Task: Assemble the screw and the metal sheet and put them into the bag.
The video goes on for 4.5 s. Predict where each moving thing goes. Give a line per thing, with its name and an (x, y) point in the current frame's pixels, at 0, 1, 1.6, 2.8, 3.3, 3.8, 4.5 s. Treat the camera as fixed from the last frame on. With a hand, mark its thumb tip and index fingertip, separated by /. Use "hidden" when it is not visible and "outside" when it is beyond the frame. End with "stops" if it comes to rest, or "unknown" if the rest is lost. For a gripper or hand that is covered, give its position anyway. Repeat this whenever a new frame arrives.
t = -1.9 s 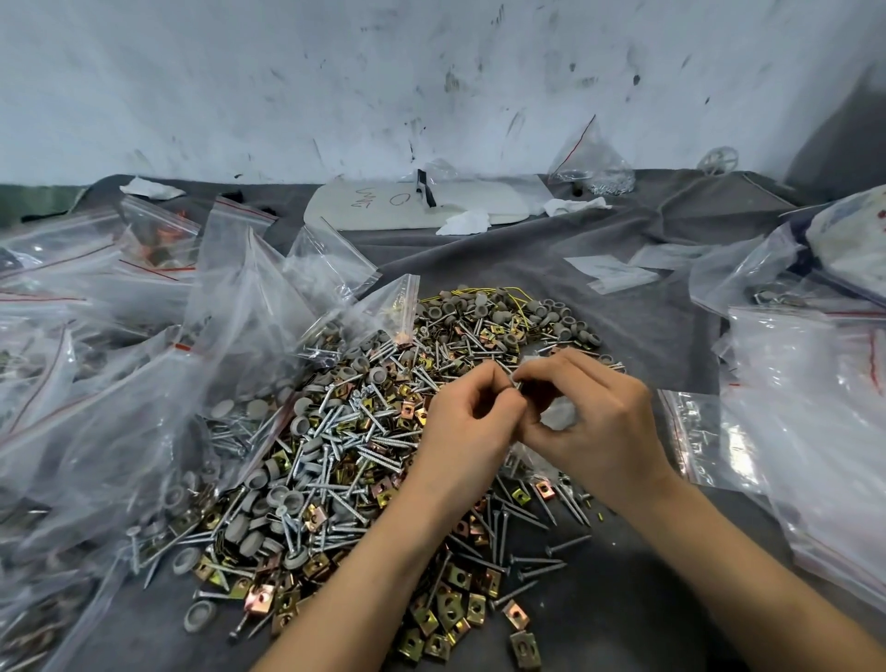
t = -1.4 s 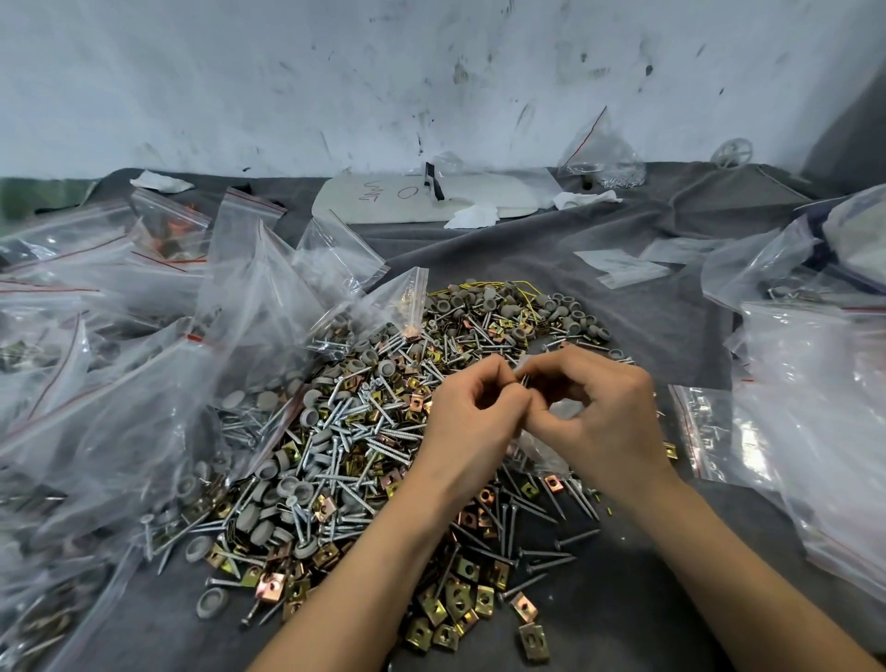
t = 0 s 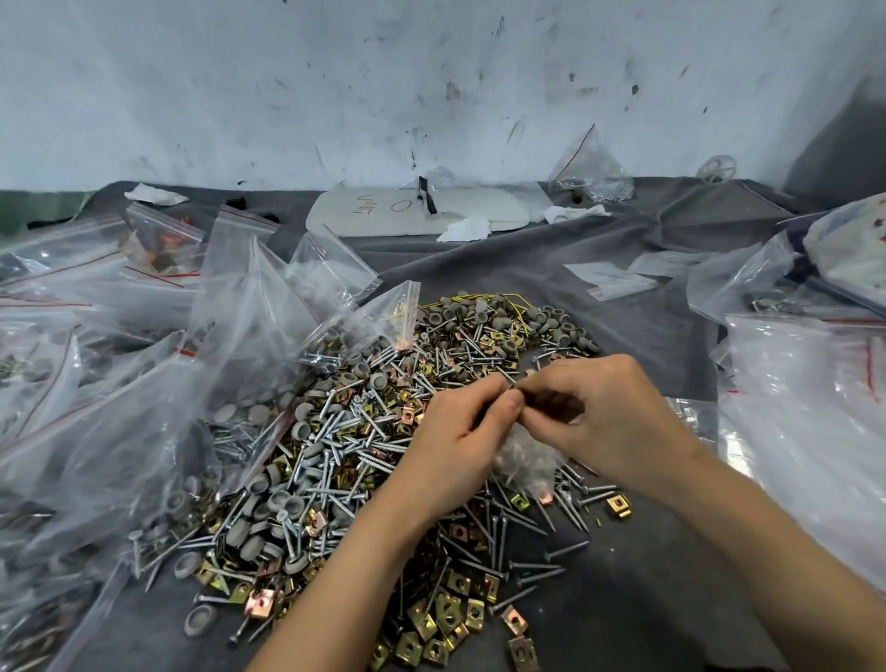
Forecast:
clear zip bag with red strip: (526, 454) (530, 422) (493, 365) (516, 366) (553, 366) (439, 310) (501, 357)
silver screw with brass clip: (514, 385) (634, 347) hidden hidden hidden hidden hidden
left hand: (525, 395)/(510, 430) (495, 376)/(486, 413) (476, 282)/(459, 321) (527, 343)/(501, 357) (541, 333)/(533, 336) (410, 246)/(419, 253) (481, 313)/(476, 324)
right hand: (513, 410)/(505, 398) (624, 360)/(622, 377) (510, 378)/(495, 375) (574, 338)/(569, 324) (600, 268)/(581, 263) (494, 460)/(488, 442) (575, 362)/(570, 342)

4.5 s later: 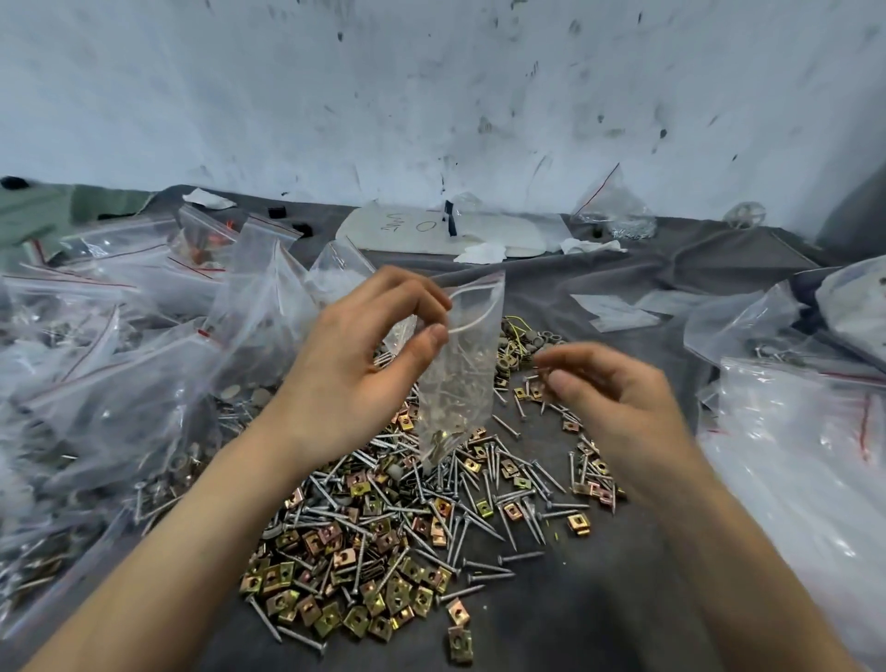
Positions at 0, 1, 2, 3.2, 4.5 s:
clear zip bag with red strip: (460, 363) (480, 358) (440, 359) (428, 351) (455, 373)
left hand: (443, 323)/(443, 333) (452, 317)/(463, 322) (412, 314)/(423, 319) (399, 309)/(415, 314) (421, 331)/(438, 335)
right hand: (540, 380)/(532, 359) (563, 335)/(553, 322) (504, 410)/(495, 412) (467, 453)/(474, 445) (511, 430)/(502, 421)

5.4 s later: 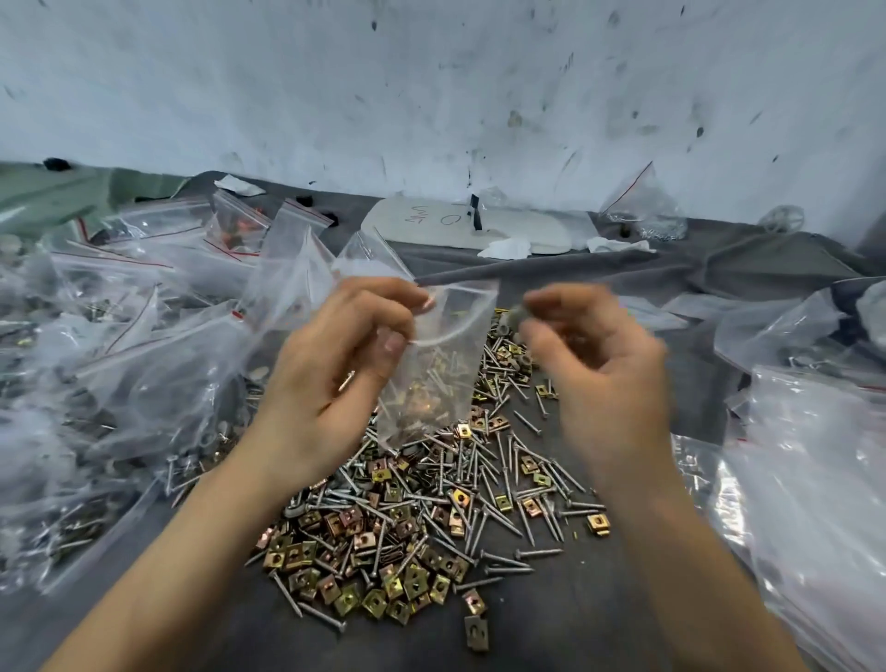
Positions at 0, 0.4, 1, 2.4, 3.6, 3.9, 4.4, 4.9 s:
clear zip bag with red strip: (432, 363) (462, 388) (430, 362) (392, 346) (442, 386) (423, 370) (410, 375) (446, 379)
left hand: (401, 325)/(419, 333) (418, 336)/(437, 342) (387, 313)/(402, 320) (345, 288)/(364, 287) (408, 331)/(428, 340) (381, 320)/(402, 326) (369, 323)/(391, 328) (417, 342)/(438, 353)
right hand: (511, 319)/(519, 300) (535, 287)/(524, 276) (460, 420)/(468, 416) (434, 411)/(431, 397) (444, 304)/(462, 275) (474, 400)/(464, 386) (460, 434)/(451, 427) (489, 328)/(503, 309)

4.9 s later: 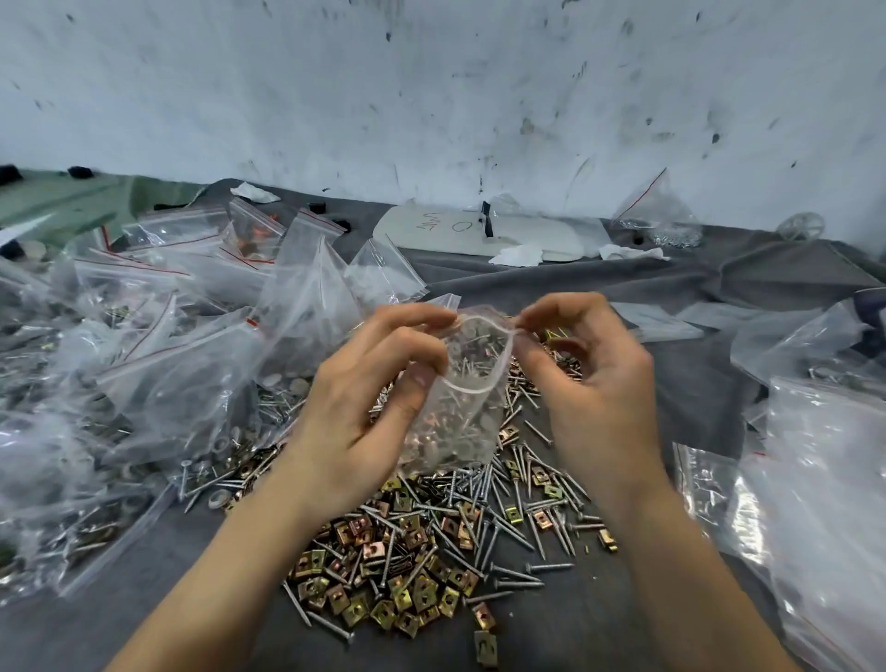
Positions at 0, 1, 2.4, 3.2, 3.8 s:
clear zip bag with red strip: (458, 391) (423, 383) (441, 401) (464, 419) (500, 414)
left hand: (430, 354)/(451, 364) (382, 336)/(407, 340) (409, 358)/(432, 364) (424, 358)/(446, 366) (476, 465)/(498, 427)
right hand: (502, 339)/(516, 320) (487, 427)/(477, 419) (504, 304)/(507, 298) (509, 380)/(508, 378) (544, 353)/(545, 359)

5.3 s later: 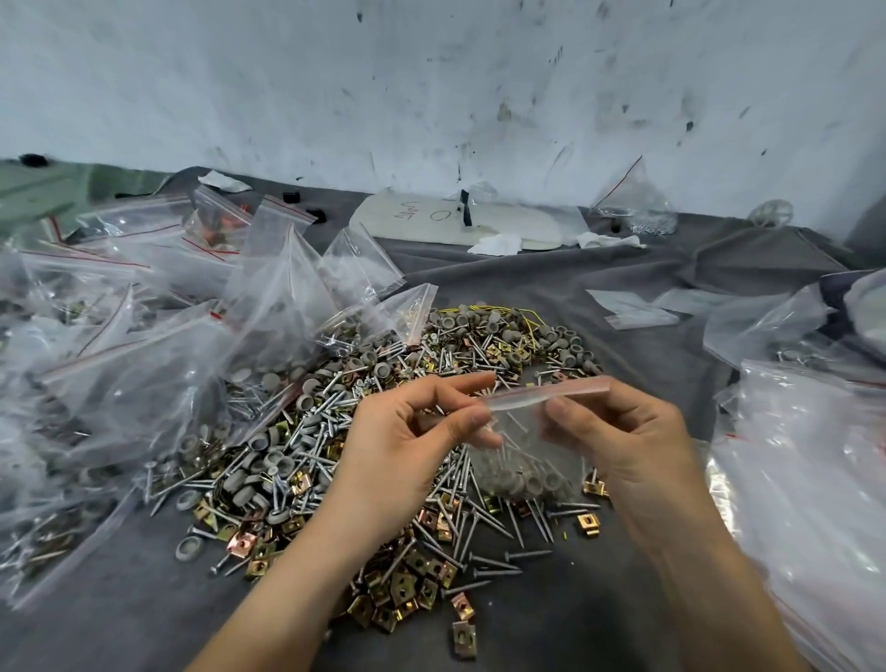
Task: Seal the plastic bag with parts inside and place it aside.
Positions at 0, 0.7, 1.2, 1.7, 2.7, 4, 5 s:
clear zip bag with red strip: (532, 446) (538, 455) (539, 457) (532, 450) (536, 456) (304, 257) (375, 339)
clear zip bag with red strip: (720, 492) (720, 492) (720, 492) (720, 492) (720, 492) (696, 475) (532, 481)
left hand: (488, 419)/(487, 426) (510, 423)/(511, 428) (527, 426)/(529, 430) (521, 420)/(513, 432) (525, 420)/(513, 433) (279, 229)/(256, 172) (511, 429)/(519, 368)
right hand: (554, 414)/(540, 389) (537, 444)/(541, 422) (541, 443)/(531, 422) (562, 425)/(540, 409) (565, 400)/(522, 401) (642, 489)/(658, 454) (539, 410)/(540, 378)

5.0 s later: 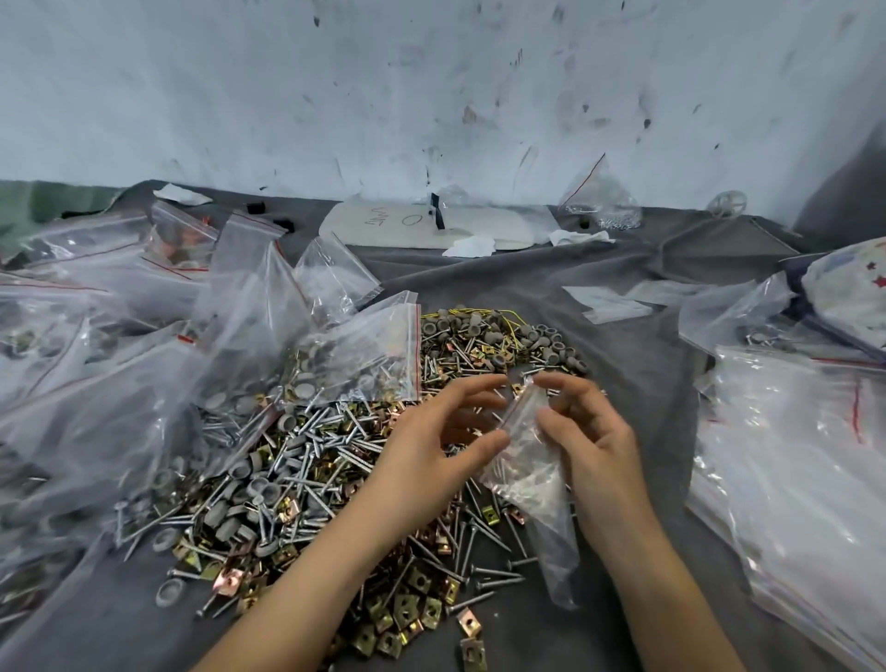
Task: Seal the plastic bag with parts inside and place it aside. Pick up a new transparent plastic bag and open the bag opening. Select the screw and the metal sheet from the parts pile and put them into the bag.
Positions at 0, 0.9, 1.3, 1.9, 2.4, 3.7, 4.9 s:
clear zip bag with red strip: (534, 488) (493, 501) (499, 512) (437, 461) (464, 479) (475, 460) (474, 424)
left hand: (504, 433)/(509, 371) (494, 422)/(498, 381) (496, 415)/(482, 452) (387, 383)/(396, 386) (430, 414)/(440, 429) (439, 423)/(445, 428) (426, 372)/(435, 370)
right hand: (531, 412)/(530, 380) (496, 438)/(498, 427) (513, 416)/(518, 422) (495, 455)/(498, 448) (527, 382)/(510, 372) (545, 362)/(537, 357) (540, 294)/(529, 265)

